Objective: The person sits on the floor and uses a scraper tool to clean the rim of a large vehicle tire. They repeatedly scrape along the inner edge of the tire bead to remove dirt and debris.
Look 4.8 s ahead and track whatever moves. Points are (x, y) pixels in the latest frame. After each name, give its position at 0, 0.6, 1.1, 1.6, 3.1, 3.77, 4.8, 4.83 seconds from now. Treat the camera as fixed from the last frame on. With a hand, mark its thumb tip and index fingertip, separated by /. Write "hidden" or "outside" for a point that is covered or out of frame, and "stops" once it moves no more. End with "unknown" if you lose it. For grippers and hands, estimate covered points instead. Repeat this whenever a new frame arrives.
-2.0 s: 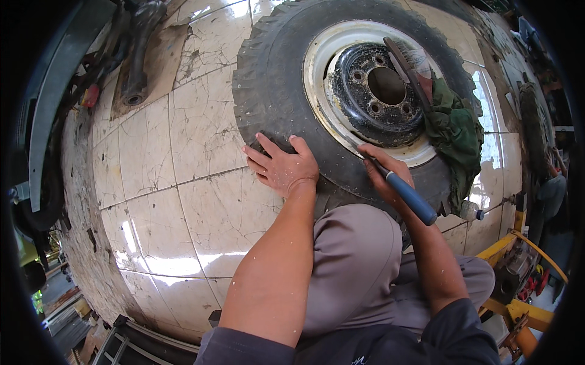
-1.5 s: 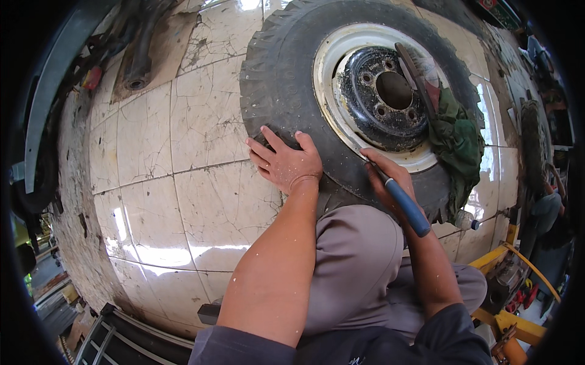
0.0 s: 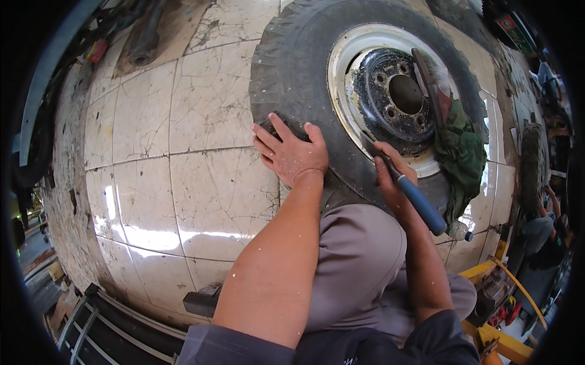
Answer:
scraper with blue handle: (401, 181) (395, 181) (421, 177) (414, 169) (413, 199) (420, 171) stops
right hand: (375, 162)/(376, 146) (373, 162)/(372, 147) (398, 160)/(397, 148) (394, 150)/(392, 142) (414, 202)/(405, 178) (419, 189)/(420, 165) (419, 183)/(427, 162) (420, 183)/(427, 162)

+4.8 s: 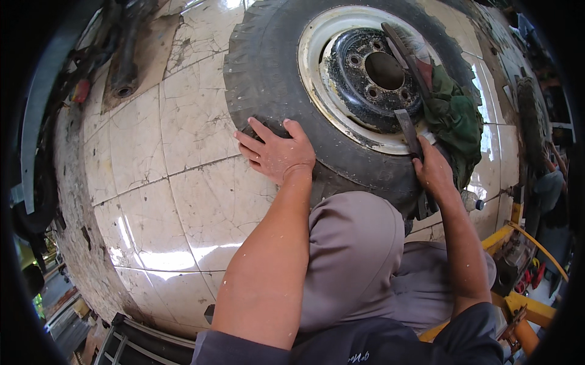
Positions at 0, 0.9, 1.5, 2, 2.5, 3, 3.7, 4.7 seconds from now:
scraper with blue handle: (415, 148) (403, 160) (409, 158) (409, 157) (409, 161) (410, 160) (411, 158) (397, 152)
right hand: (417, 160)/(420, 137) (412, 175)/(395, 148) (418, 166)/(400, 147) (417, 166)/(402, 145) (417, 168)/(400, 147) (417, 168)/(399, 146) (414, 164)/(407, 147) (418, 159)/(394, 147)

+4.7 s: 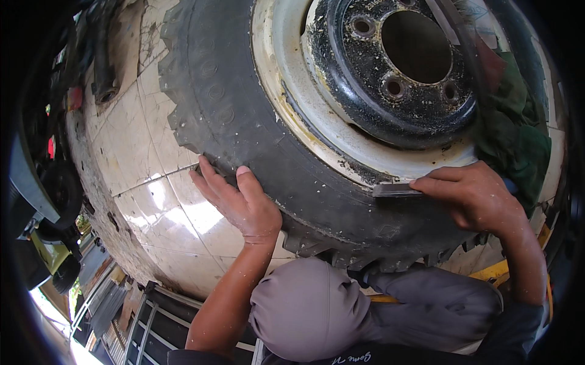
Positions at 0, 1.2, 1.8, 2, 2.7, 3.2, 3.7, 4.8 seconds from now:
scraper with blue handle: (419, 190) (412, 178) (413, 174) (414, 173) (411, 179) (415, 165) (410, 175) (408, 177)
left hand: (240, 168)/(203, 158) (244, 157)/(203, 152) stops
right hand: (448, 203)/(415, 184) (413, 177)/(398, 149) (413, 179)/(399, 152) (413, 177)/(399, 151) (411, 176)/(398, 147) (413, 179)/(398, 154) (408, 175)/(394, 150) (407, 178)/(391, 155)

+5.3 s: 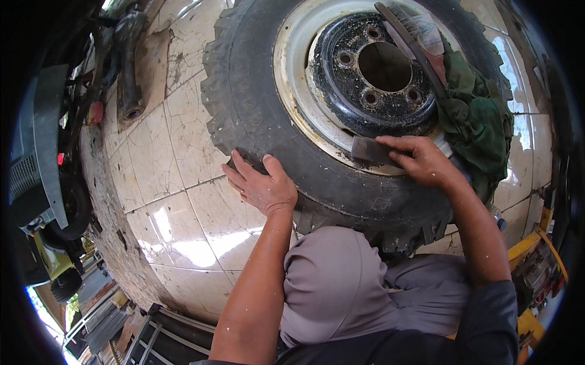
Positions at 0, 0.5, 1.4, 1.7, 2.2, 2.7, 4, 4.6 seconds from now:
scraper with blue handle: (391, 155) (390, 162) (392, 162) (390, 154) (399, 157) (407, 169) (414, 164) (420, 162)
right hand: (392, 157)/(378, 141) (391, 157)/(376, 141) (395, 160)/(378, 144) (393, 156)/(377, 140) (398, 167)/(382, 139) (390, 176)/(377, 148) (398, 174)/(377, 150) (401, 173)/(370, 156)

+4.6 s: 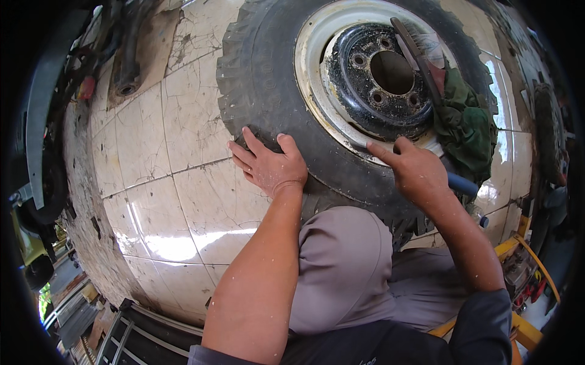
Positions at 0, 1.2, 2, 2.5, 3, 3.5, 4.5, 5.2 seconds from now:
scraper with blue handle: (407, 165) (407, 149) (400, 146) (400, 146) (363, 148) (359, 137) (330, 151) (363, 148)
right hand: (400, 165)/(373, 148) (428, 146)/(431, 125) (483, 150)/(483, 149) (460, 197)/(458, 195) (406, 191)/(403, 174) (400, 177)/(393, 157) (377, 188)/(361, 165) (396, 183)/(380, 164)

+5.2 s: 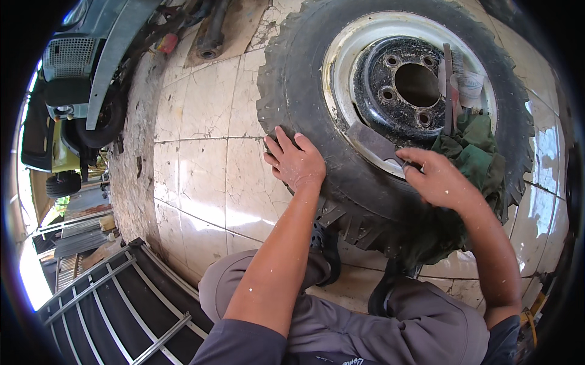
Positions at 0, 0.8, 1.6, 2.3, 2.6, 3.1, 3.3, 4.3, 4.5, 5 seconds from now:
scraper with blue handle: (398, 157) (385, 145) (380, 159) (379, 153) (378, 152) (364, 136) (362, 136) (358, 140) (359, 140) (365, 143)
right hand: (406, 172)/(397, 154) (392, 159)/(376, 140) (396, 163)/(385, 149) (390, 154)/(378, 141) (386, 157)/(377, 147) (375, 149)/(364, 117) (375, 151)/(361, 120) (376, 158)/(353, 128) (377, 161)/(353, 131) (378, 163)/(353, 134)

